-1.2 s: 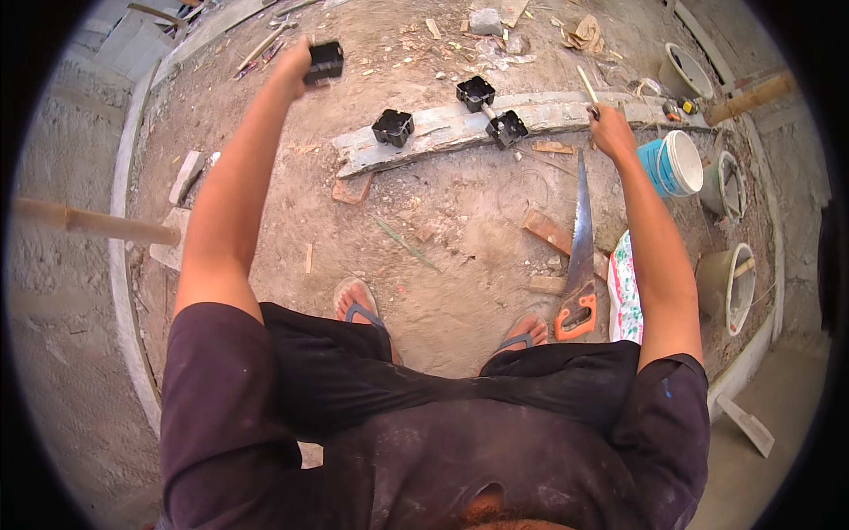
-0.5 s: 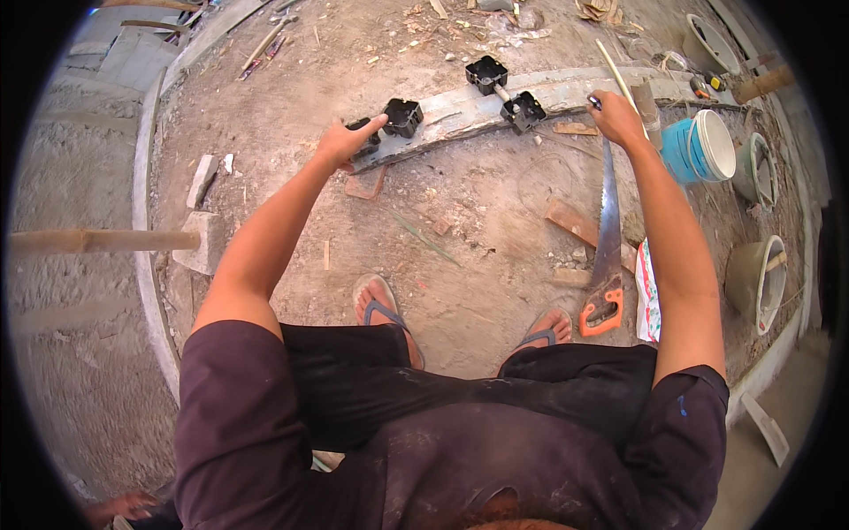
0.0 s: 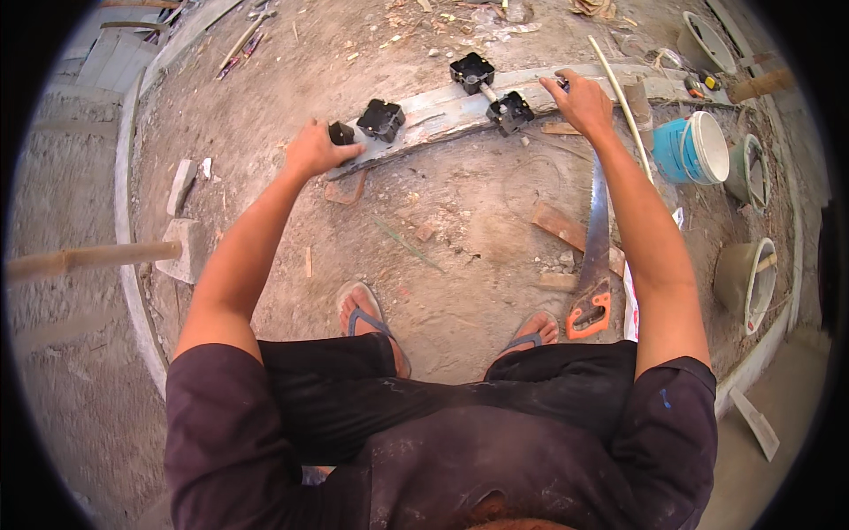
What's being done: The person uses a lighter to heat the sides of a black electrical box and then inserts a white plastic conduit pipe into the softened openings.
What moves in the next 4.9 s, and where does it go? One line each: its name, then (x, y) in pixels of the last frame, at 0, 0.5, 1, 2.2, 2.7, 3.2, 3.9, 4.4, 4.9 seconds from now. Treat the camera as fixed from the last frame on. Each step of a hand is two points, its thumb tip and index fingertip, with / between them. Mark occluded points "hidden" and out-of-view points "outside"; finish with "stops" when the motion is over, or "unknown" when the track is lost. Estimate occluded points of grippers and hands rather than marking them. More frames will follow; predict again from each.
black electrical box: (341, 134) (367, 143) (397, 154) (342, 163) (194, 356) (108, 215) (66, 218) (135, 397) (158, 451)
black electrical box: (381, 119) (395, 125) (397, 127) (367, 163) (216, 357) (141, 223) (92, 222) (161, 404) (183, 443)
small dark lighter: (562, 82) (557, 82) (559, 86) (508, 46) hidden hidden hidden hidden (112, 459)
left hand: (360, 151)/(330, 125) (419, 151)/(379, 117) (424, 140)/(390, 134) (337, 135)/(353, 151) (203, 333)/(228, 337) (89, 148)/(138, 174) (57, 157)/(91, 199) (145, 423)/(167, 402) (200, 529)/(206, 467)
right hand: (543, 82)/(562, 77) (540, 80)/(555, 79) (550, 87)/(558, 82) (504, 55)/(499, 40) (546, 382)/(555, 355) outside outside (128, 499)/(134, 496) (110, 461)/(116, 458)

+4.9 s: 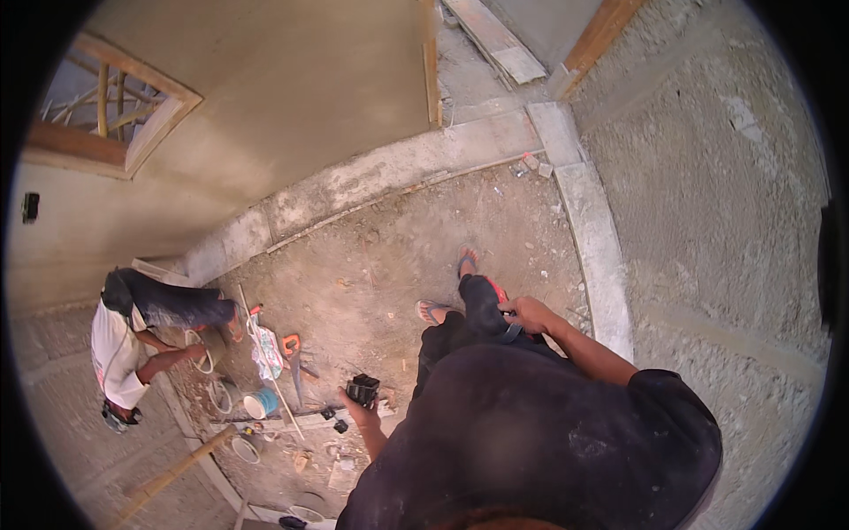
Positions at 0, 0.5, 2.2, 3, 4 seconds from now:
black electrical box: (359, 395) (376, 352) outside outside outside
black electrical box: (366, 384) (384, 343) outside outside outside
small dark lighter: (508, 314) hidden (551, 50) hidden hidden
left hand: (338, 388)/(354, 383) (359, 338)/(379, 334) outside outside outside
right hand: (503, 318)/(501, 314) (529, 284)/(533, 275) (548, 51)/(548, 50) outside outside

